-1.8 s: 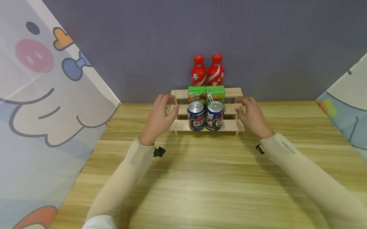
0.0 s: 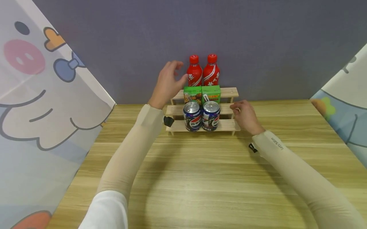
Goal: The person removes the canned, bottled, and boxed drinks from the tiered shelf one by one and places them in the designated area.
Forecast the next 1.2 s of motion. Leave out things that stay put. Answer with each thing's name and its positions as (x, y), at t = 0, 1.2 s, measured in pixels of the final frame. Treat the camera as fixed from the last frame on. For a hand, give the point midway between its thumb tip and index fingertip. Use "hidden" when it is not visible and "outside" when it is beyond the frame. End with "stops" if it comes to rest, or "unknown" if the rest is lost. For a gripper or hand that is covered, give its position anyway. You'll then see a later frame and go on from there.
left hand: (185, 68) (192, 57)

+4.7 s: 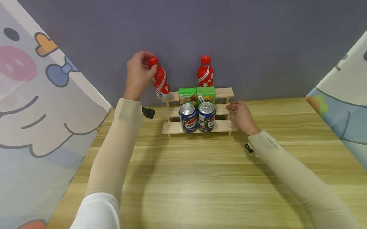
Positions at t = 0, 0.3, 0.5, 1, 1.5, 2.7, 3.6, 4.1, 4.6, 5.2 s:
red drink bottle: (160, 80) (153, 82) (150, 84) (146, 90) (143, 97) (143, 103) stops
left hand: (151, 58) (144, 60) (141, 62) (137, 72) (135, 82) (132, 91) (131, 90) (135, 83) (142, 80) (155, 80)

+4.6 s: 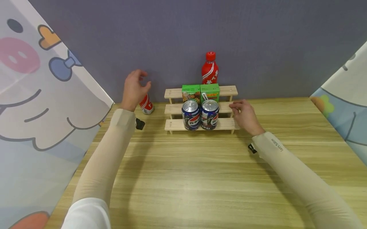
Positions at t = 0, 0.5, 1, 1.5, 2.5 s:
left hand: (145, 76) (159, 76) (167, 73) (179, 71) unknown

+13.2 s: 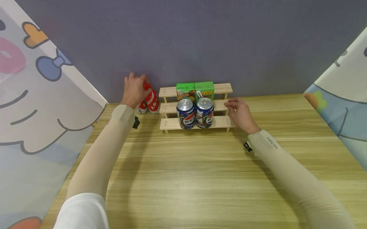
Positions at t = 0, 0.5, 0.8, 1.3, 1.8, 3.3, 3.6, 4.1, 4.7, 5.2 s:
green juice box: (186, 94) (186, 94) (186, 94) (186, 94) (186, 94) (186, 94) (186, 93) (184, 93) (177, 94) (163, 95)
left hand: (145, 85) (146, 83) (151, 81) (160, 83) (173, 88) (183, 89) (183, 90) (181, 89) (173, 87) (158, 89)

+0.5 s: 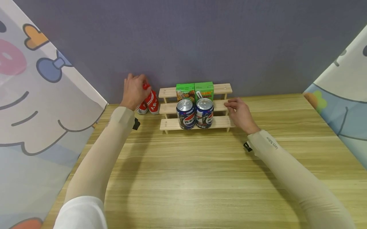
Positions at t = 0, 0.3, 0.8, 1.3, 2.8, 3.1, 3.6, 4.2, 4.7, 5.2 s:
green juice box: (186, 94) (186, 94) (186, 94) (186, 94) (186, 94) (186, 94) (184, 94) (177, 94) (163, 96) (149, 100)
left hand: (146, 84) (151, 82) (160, 83) (173, 88) (183, 90) (183, 90) (181, 89) (173, 88) (158, 89) (142, 92)

